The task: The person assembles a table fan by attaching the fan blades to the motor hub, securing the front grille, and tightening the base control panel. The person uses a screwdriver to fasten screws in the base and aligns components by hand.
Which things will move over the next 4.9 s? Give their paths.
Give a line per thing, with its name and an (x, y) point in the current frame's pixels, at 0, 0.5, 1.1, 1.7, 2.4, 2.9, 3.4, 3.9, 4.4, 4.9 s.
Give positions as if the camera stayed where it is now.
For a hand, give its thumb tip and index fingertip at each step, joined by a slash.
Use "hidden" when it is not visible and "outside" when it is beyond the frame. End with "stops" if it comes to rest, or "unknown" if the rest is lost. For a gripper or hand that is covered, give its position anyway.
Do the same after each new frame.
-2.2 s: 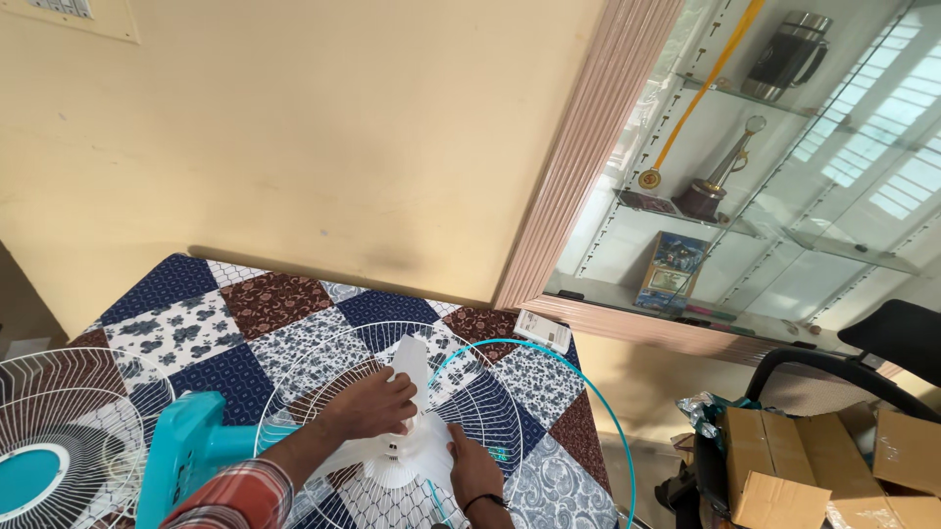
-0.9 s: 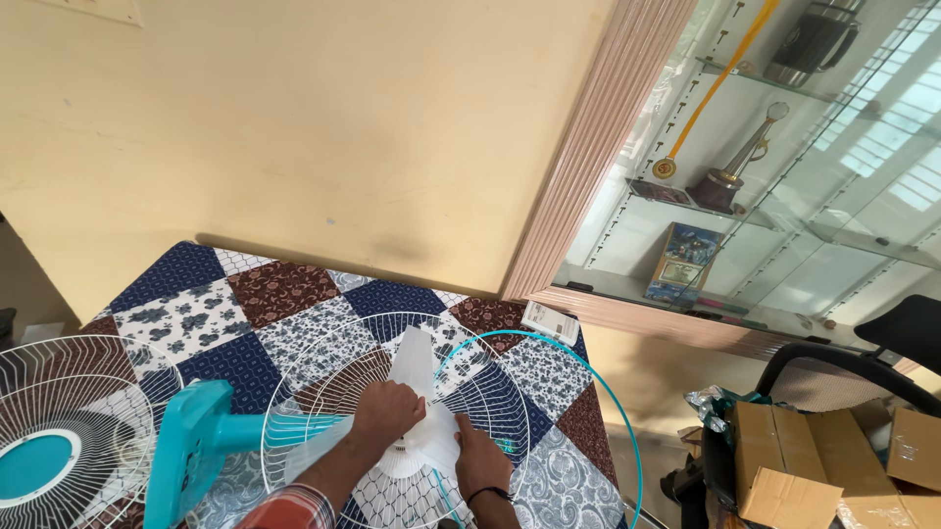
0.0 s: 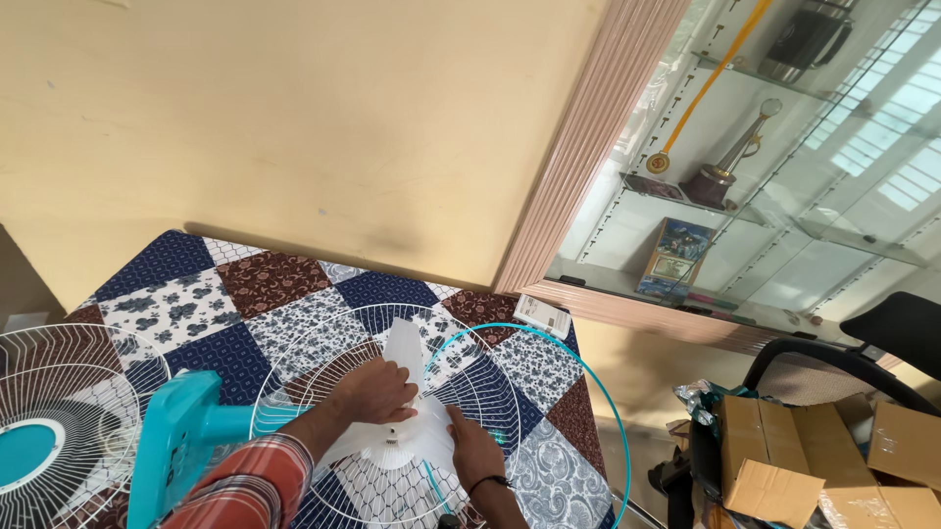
left hand: (414, 414)/(394, 394) (418, 403)/(393, 401) (421, 401)/(394, 394) (277, 413)/(255, 397) (270, 455)/(288, 458) (266, 448)/(244, 448) (181, 442)/(105, 425) (202, 417)/(183, 416) (201, 422)/(182, 424) (202, 449)/(185, 456)
right hand: (453, 428)/(450, 411) (455, 425)/(452, 409) (453, 428)/(451, 414) (451, 431)/(451, 417) (469, 448)/(479, 427) (483, 472)/(490, 475) (488, 457)/(492, 463) (488, 481)/(506, 491) (449, 505)/(468, 503) (452, 485)/(469, 471)

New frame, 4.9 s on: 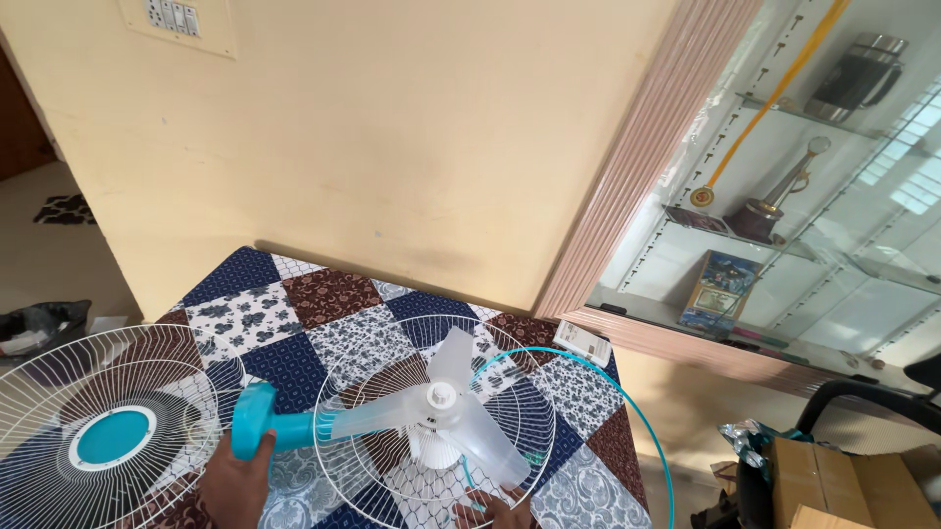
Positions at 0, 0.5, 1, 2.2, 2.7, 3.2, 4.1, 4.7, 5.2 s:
teal table fan with white blades and rear grille: (393, 420) (409, 367) (408, 363) (416, 377) (419, 376) (418, 369) (429, 366) (428, 370) (416, 368)
left hand: (272, 435)/(257, 440) (332, 398)/(318, 403) (350, 413)/(339, 417) (396, 439)/(391, 450) (332, 419)/(315, 378) (370, 444)/(370, 423) (417, 445)/(407, 434) (409, 440)/(402, 438) (405, 443)/(401, 433)
right hand: (490, 494)/(505, 482) (502, 409)/(516, 394) (513, 374)/(514, 380) (429, 482)/(438, 463) (475, 449)/(488, 443) (486, 403)/(482, 417) (516, 377)/(517, 378) (487, 440)/(483, 444) (455, 383)/(473, 353)

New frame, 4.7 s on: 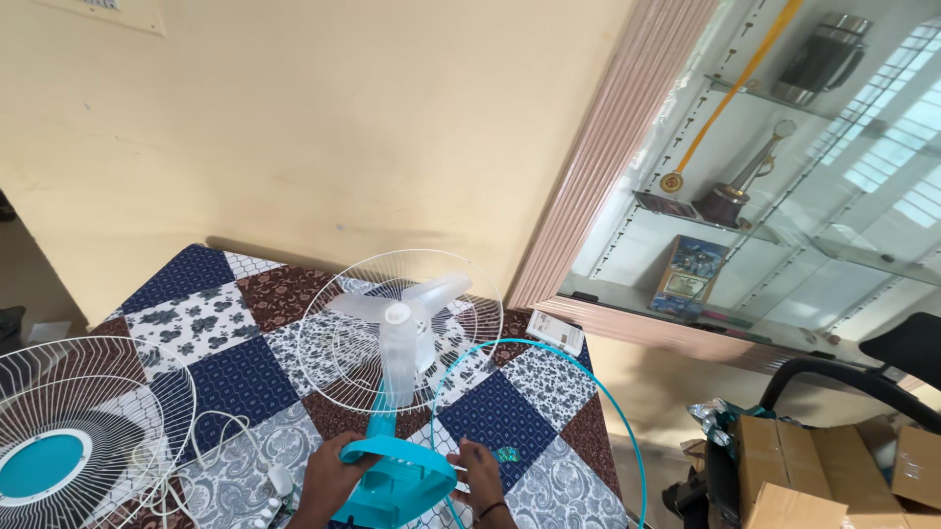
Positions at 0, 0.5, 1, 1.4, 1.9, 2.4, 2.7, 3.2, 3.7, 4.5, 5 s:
left hand: (380, 451)/(372, 449) (375, 455)/(371, 444) (387, 454)/(382, 446) (383, 454)/(382, 446) (382, 457)/(381, 450) (380, 457)/(378, 451) (382, 458)/(380, 449) (388, 457)/(385, 446) (391, 449)/(398, 436) (397, 453)/(392, 441) (378, 469)/(371, 423)
right hand: (464, 442)/(459, 446) (427, 387)/(445, 353) (449, 412)/(480, 385) (458, 431)/(473, 427) (424, 484)/(433, 465) (425, 472)/(436, 463) (431, 467)/(440, 458) (465, 396)/(464, 403) (452, 406)/(445, 402) (462, 419)/(463, 421) (449, 480)/(465, 458)

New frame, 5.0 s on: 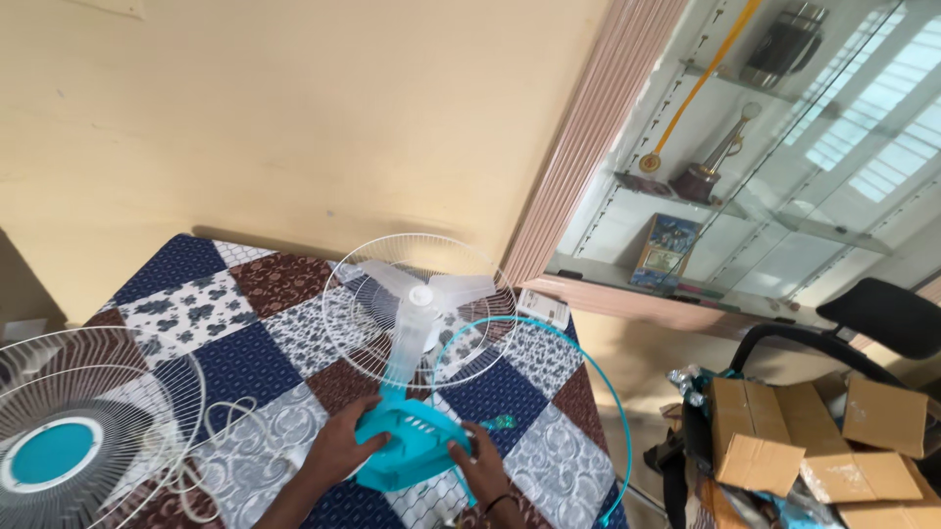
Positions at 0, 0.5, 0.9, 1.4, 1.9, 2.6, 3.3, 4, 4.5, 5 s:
teal table fan with white blades and rear grille: (412, 354) (381, 358) (381, 358) (381, 358) (381, 358) (381, 358) (381, 358) (379, 358) (370, 357) (358, 357)
black switch assembly with white push buttons: hidden (281, 508) (281, 508) (276, 489) (281, 507) (329, 497) (381, 495) (424, 494) (395, 463) (368, 453)
left hand: (388, 437)/(378, 397) (286, 471)/(284, 447) (250, 519)/(252, 502) outside/(295, 490) (286, 526)/(296, 494) (342, 502)/(339, 477) (379, 501)/(380, 456) (396, 412)/(415, 399) (366, 429)/(389, 408) (337, 423)/(368, 403)
right hand: (451, 447)/(464, 427) (442, 482)/(465, 459) (376, 524)/(388, 508) outside outside outside/(383, 496) (396, 509)/(397, 500) (433, 507)/(431, 502) (407, 481)/(412, 465) (385, 470)/(388, 452)

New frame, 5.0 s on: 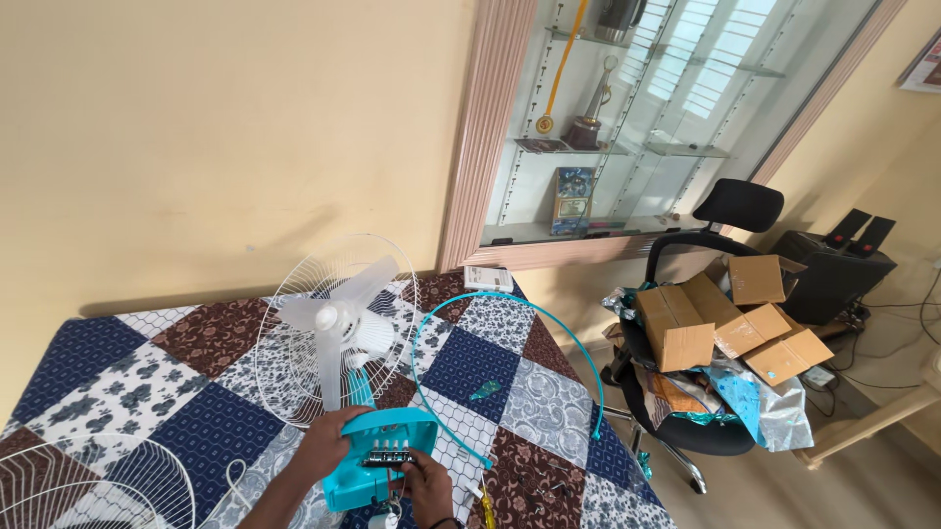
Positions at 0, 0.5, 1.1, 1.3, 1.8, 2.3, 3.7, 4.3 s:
black switch assembly with white push buttons: (388, 454) (384, 452) (381, 450) (381, 451) (376, 451) (371, 445) (364, 439) (366, 436)
left hand: (347, 440)/(371, 411) (348, 444)/(370, 414) (353, 451)/(359, 422) (353, 453)/(362, 411) (344, 462)/(356, 415) (351, 461)/(359, 409) (347, 460)/(350, 416) (347, 456)/(351, 414)
right hand: (407, 464)/(402, 448) (403, 458)/(396, 448) (401, 460)/(396, 452) (403, 460)/(398, 450) (396, 457)/(392, 448) (390, 448)/(387, 444) (385, 440)/(397, 441) (389, 440)/(395, 441)

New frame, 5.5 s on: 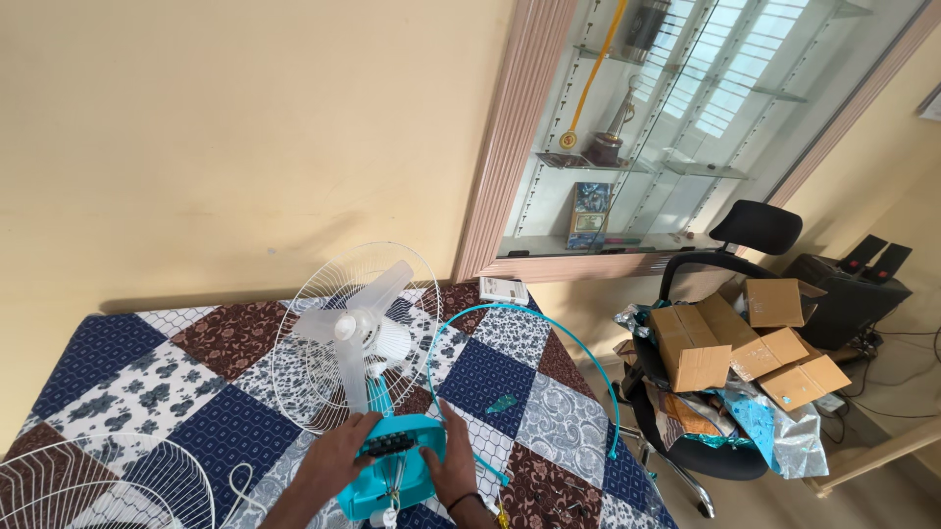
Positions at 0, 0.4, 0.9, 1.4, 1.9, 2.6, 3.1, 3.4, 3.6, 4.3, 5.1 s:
left hand: (373, 463)/(381, 414) (370, 452)/(370, 399) (369, 453)/(358, 411) (364, 447)/(356, 409) (358, 446)/(356, 405) (349, 452)/(355, 408) (355, 450)/(354, 410) (373, 451)/(367, 387) (389, 454)/(389, 387) (387, 452)/(378, 416) (388, 451)/(379, 406)
right hand: (422, 451)/(442, 402) (411, 448)/(420, 406) (416, 456)/(418, 409) (411, 443)/(418, 406) (410, 442)/(416, 408) (410, 444)/(416, 411) (409, 446)/(417, 415) (409, 445)/(418, 412) (409, 444)/(418, 412) (505, 482)/(510, 465) outside/(576, 527)

